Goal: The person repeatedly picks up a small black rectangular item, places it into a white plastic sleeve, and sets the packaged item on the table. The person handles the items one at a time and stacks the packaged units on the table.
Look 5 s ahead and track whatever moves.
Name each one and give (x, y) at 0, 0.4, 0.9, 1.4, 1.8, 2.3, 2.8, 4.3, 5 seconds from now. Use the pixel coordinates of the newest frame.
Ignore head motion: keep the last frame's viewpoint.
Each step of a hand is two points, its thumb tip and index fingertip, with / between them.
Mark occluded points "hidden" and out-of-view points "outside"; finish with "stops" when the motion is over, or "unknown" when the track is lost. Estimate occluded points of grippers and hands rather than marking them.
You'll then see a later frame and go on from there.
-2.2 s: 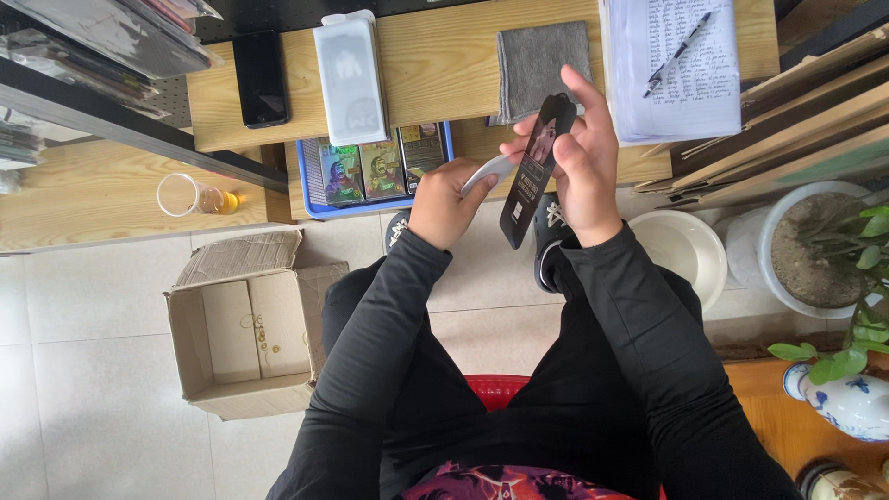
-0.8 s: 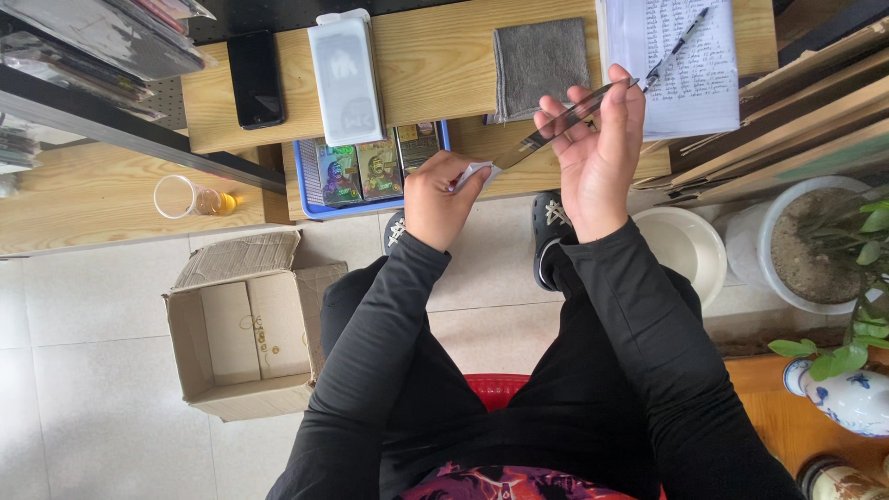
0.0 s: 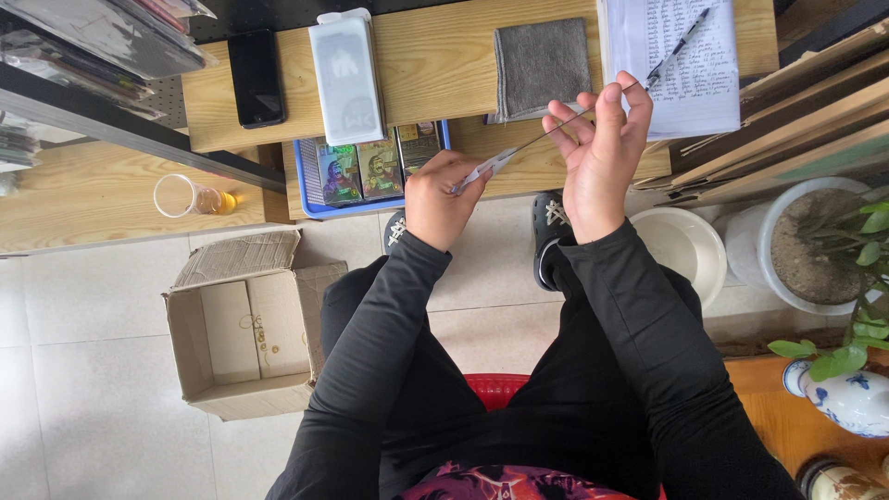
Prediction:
white plastic sleeve: (483, 171) (485, 174) (486, 177) (473, 204) (476, 208) (484, 190) (477, 191) (503, 187) (448, 186)
left hand: (485, 171)/(487, 168) (486, 175)/(488, 168) (494, 177)/(494, 172) (476, 157)/(476, 159) (473, 158)/(472, 160) (499, 172)/(489, 167) (485, 161)/(474, 160) (505, 194)/(495, 191) (421, 126)/(429, 137)
right hand: (616, 88)/(616, 79) (610, 91)/(606, 80) (568, 101)/(601, 79) (486, 171)/(481, 127) (483, 176)/(482, 146) (497, 152)/(497, 131) (488, 162)/(497, 111) (533, 119)/(520, 150) (466, 178)/(466, 204)

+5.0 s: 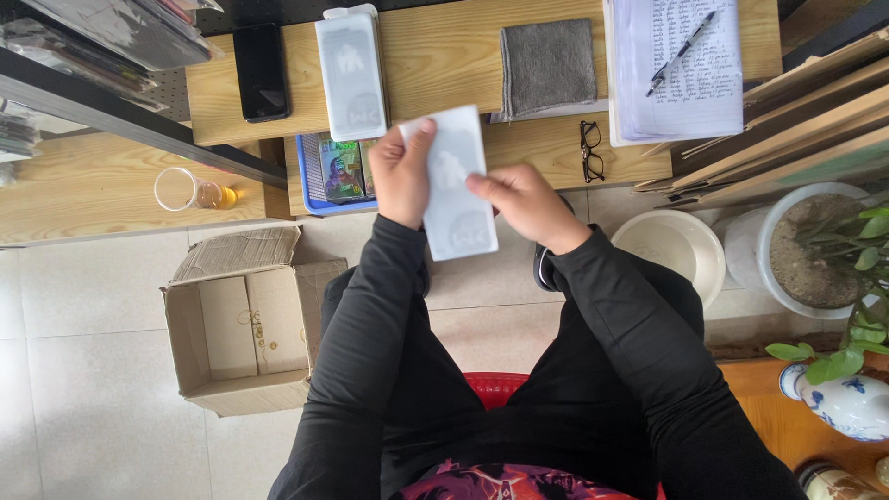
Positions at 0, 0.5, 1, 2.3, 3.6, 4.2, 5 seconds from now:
white plastic sleeve: (453, 183) (432, 136) (348, 80) (349, 63) (396, 67) (451, 75) (453, 72)
stack of white sleeved packages: (351, 76) (351, 76) (351, 76) hidden (411, 63) (447, 62) (443, 66)
left hand: (426, 123)/(434, 134) (373, 101)/(391, 94) (352, 104)/(342, 94) (387, 113)/(331, 70) (425, 133)/(381, 84) (453, 89)/(433, 72) (448, 82)/(437, 74)
right hand: (471, 175)/(470, 201) (464, 183)/(468, 218) (470, 179)/(469, 203) (456, 211)/(456, 214) (472, 156)/(470, 130) (473, 93)/(475, 67) (473, 93)/(473, 93)

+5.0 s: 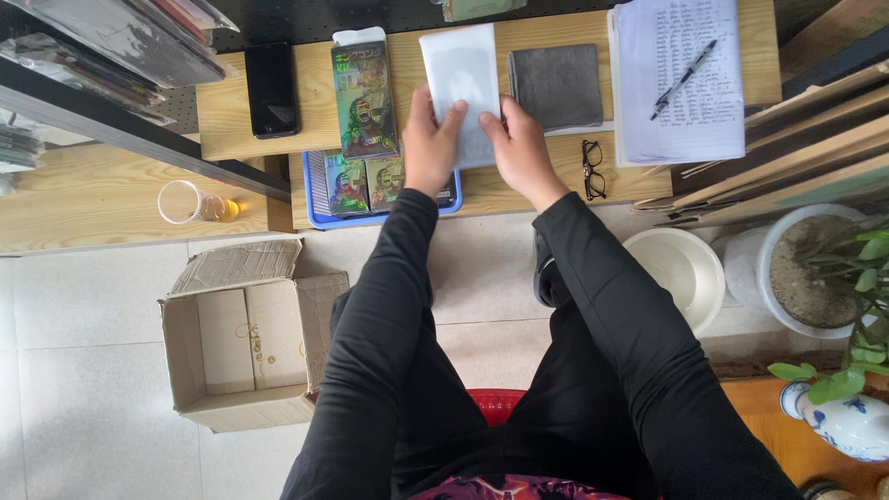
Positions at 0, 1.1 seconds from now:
white plastic sleeve: (463, 94) (488, 165)
stack of white sleeved packages: (463, 94) (444, 178)
left hand: (458, 104)/(447, 96) (452, 178)/(445, 149)
right hand: (483, 115)/(482, 115) (488, 186)/(485, 203)

